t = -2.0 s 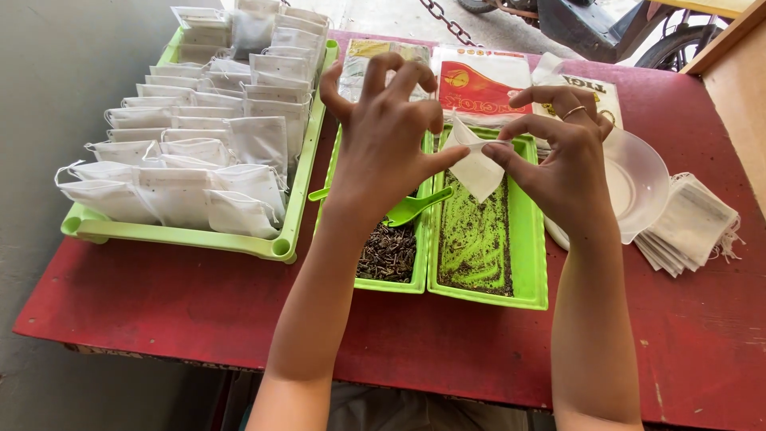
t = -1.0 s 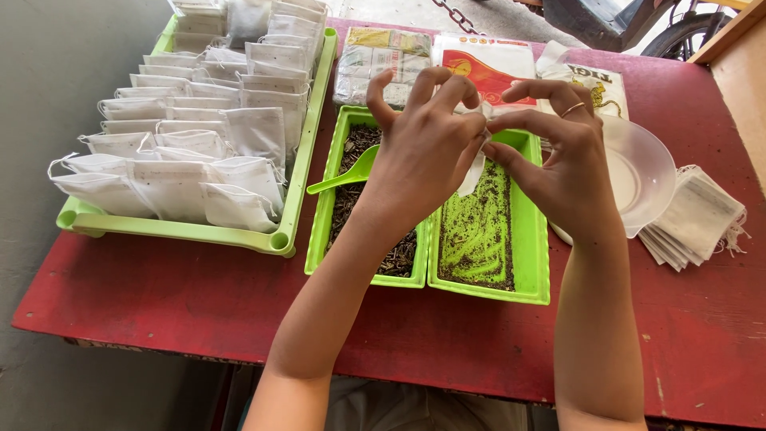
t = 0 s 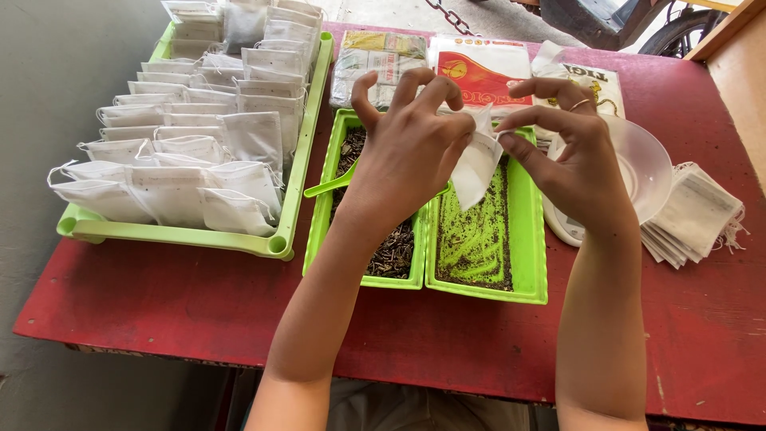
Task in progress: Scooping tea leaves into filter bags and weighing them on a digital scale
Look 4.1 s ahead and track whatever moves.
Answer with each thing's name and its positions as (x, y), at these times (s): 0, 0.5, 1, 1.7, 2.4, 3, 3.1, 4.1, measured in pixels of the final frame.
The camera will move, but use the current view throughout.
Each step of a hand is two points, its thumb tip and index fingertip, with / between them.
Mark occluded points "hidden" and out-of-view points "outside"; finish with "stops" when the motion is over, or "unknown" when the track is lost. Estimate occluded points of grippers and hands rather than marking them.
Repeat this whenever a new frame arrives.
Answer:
white drawstring filter bag: (475, 158) (484, 143) (481, 135) (497, 119) (515, 135) (445, 146) (406, 146) (393, 156)
left hand: (467, 138)/(461, 146) (481, 150)/(468, 125) (469, 123)/(464, 118) (471, 130)/(462, 129) (465, 187)/(458, 173) (421, 173)/(430, 147) (386, 169)/(384, 154) (366, 168)/(362, 169)
right hand: (501, 137)/(500, 127) (511, 125)/(521, 119) (502, 136)/(506, 110) (516, 125)/(525, 110) (551, 117)/(562, 100) (472, 150)/(475, 123) (449, 172)/(452, 146) (422, 193)/(427, 190)

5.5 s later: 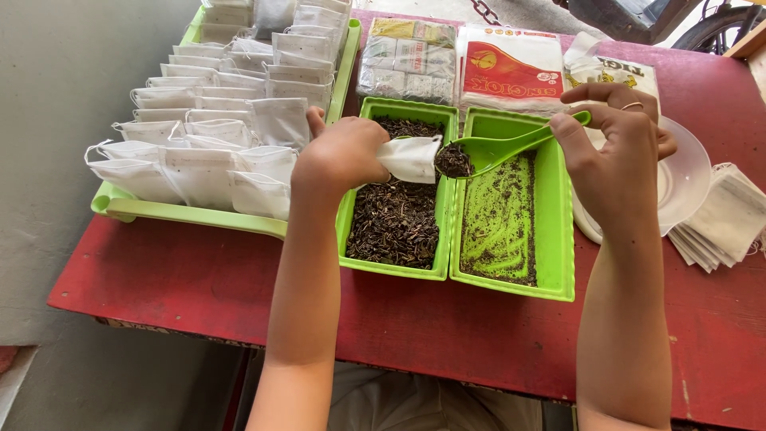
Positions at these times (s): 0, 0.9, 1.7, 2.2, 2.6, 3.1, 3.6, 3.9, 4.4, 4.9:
white drawstring filter bag: (409, 158) (420, 147) (388, 147) (389, 149) (391, 152) (426, 172) (420, 172) (417, 172) (387, 158) (430, 124)
green plastic spoon: (500, 147) (482, 110) (424, 191) (445, 190) (488, 151) (497, 128) (480, 128) (476, 129) (460, 161) (434, 188)
left hand: (367, 168)/(373, 172) (428, 161)/(410, 156) (395, 161)/(364, 155) (387, 163)/(366, 152) (395, 166)/(365, 161) (428, 184)/(398, 180) (427, 180)/(394, 175) (426, 178)/(392, 174) (394, 154)/(362, 160) (444, 136)/(413, 135)
right hand: (556, 118)/(548, 124) (538, 135)/(528, 112) (437, 184)/(446, 186) (470, 166)/(476, 174) (536, 129)/(539, 125) (557, 110)/(550, 114) (532, 118)/(522, 121) (530, 118)/(521, 123) (498, 140)/(508, 139) (480, 165)/(488, 153)

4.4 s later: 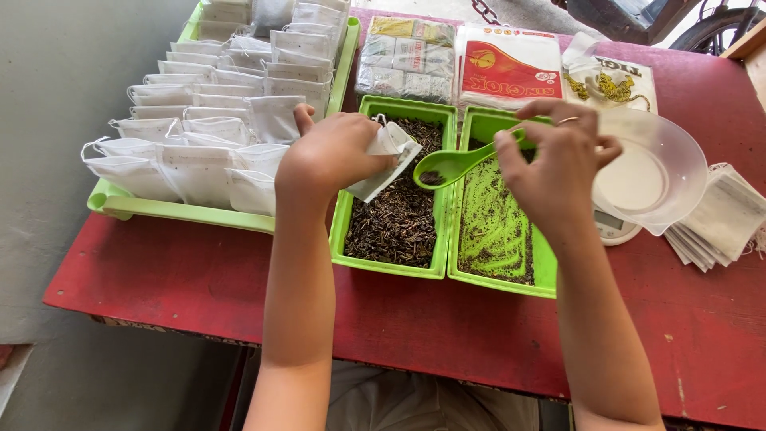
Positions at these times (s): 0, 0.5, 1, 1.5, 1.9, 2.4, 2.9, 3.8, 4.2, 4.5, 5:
white drawstring filter bag: (388, 158) (431, 124) (489, 124) (498, 137) (507, 121) (507, 94) (526, 81) (509, 93) (507, 89) (521, 108) (529, 106)
green plastic spoon: (461, 162) (436, 188) (426, 199) stops
left hand: (394, 154)/(363, 159) (445, 136)/(414, 134) (471, 141)/(456, 125) (490, 132)/(487, 130) (494, 175)/(476, 133) (492, 160)/(485, 141) (488, 153)/(474, 139) (515, 170)/(501, 159) (499, 154)/(476, 168) (498, 154)/(479, 158) (506, 170)/(490, 160)
right hand: (499, 140)/(508, 139) (481, 165)/(489, 153) (530, 125)/(535, 119) (512, 136)/(522, 128) (551, 109)/(554, 110) (516, 148)/(522, 117) (535, 133)/(545, 122) (515, 140)/(520, 130) (519, 131)/(531, 124) (511, 144)/(516, 125) (510, 134)/(511, 112)

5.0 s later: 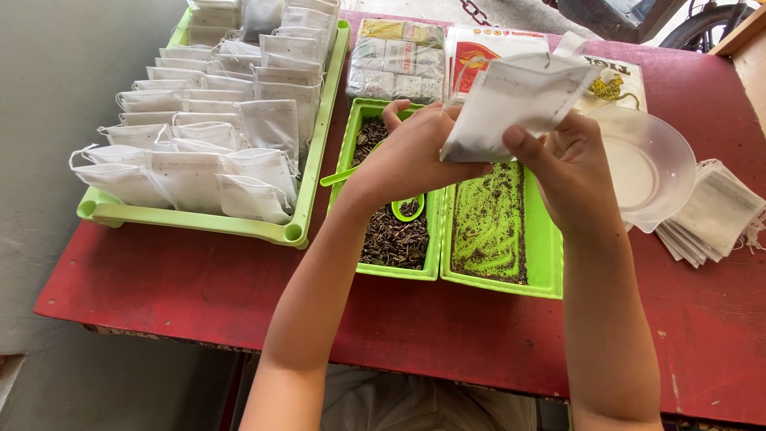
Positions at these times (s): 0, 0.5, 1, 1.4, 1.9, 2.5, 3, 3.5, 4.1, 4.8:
left hand: (494, 169)/(479, 159) (504, 169)/(491, 162) (499, 157)/(490, 153) (494, 154)/(487, 155) (501, 150)/(482, 158) (498, 138)/(480, 158) (496, 137)/(489, 133) (494, 143)/(472, 150) (503, 171)/(485, 169) (505, 161)/(468, 151)
right hand: (495, 133)/(496, 111) (479, 139)/(484, 124) (527, 124)/(521, 119) (517, 133)/(509, 113) (529, 121)/(519, 99) (523, 125)/(515, 100) (521, 118)/(512, 103) (511, 132)/(518, 98) (507, 138)/(510, 118) (514, 138)/(504, 133)

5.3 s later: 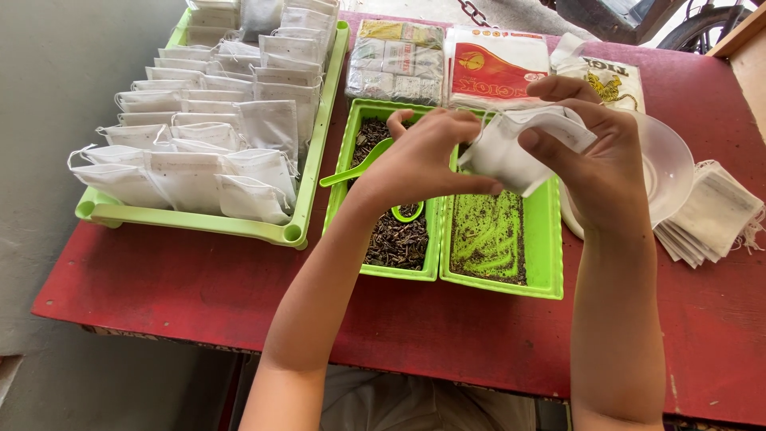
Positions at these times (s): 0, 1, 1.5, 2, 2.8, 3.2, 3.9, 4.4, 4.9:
white drawstring filter bag: (521, 148) (489, 151) (490, 162) (470, 132) (470, 151) (459, 138) (418, 118) (404, 117) (407, 119)
green plastic spoon: (407, 211) (407, 211) (407, 211) (407, 211) (407, 211) (407, 211) (407, 211) (410, 184) (399, 192)
left hand: (506, 190)/(475, 171) (488, 131)/(485, 109) (510, 154)/(501, 135) (468, 103)/(461, 105) (477, 117)/(451, 132) (490, 156)/(483, 105) (406, 164)/(394, 148) (384, 159)/(371, 141) (388, 156)/(371, 137)
right hand: (519, 137)/(523, 120) (514, 135)/(518, 125) (502, 135)/(507, 124) (529, 118)/(533, 114) (507, 128)/(510, 131) (492, 127)/(488, 128) (464, 88)/(454, 78) (435, 145)/(450, 140) (428, 170)/(435, 161)

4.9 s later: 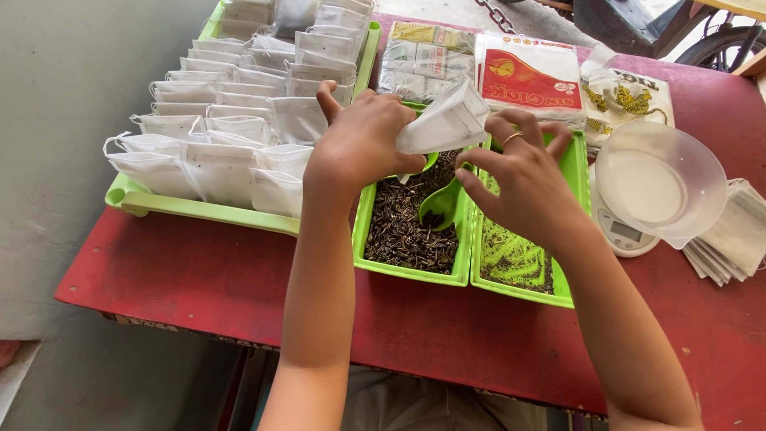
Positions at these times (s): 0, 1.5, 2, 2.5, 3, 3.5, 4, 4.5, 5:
white drawstring filter bag: (443, 123) (429, 134) (424, 138) (469, 160) (464, 160) (464, 158) (464, 159) (427, 130) (485, 117)
green plastic spoon: (446, 198) (477, 190) (552, 148) (566, 136) (558, 139) (550, 138) (552, 138) (505, 166) (460, 200)
left hand: (422, 160)/(404, 140) (405, 171)/(389, 166) (396, 178)/(382, 169) (442, 196)/(425, 185) (442, 195)/(424, 179) (443, 197)/(424, 182) (439, 196)/(421, 183) (411, 164)/(388, 160) (476, 156)/(452, 137)
right hand: (463, 176)/(469, 167) (501, 166)/(508, 166) (612, 120)/(613, 114) (617, 118)/(615, 113) (611, 122)/(609, 120) (598, 123)/(595, 121) (603, 121)/(602, 122) (537, 145)/(545, 146) (499, 176)/(513, 161)

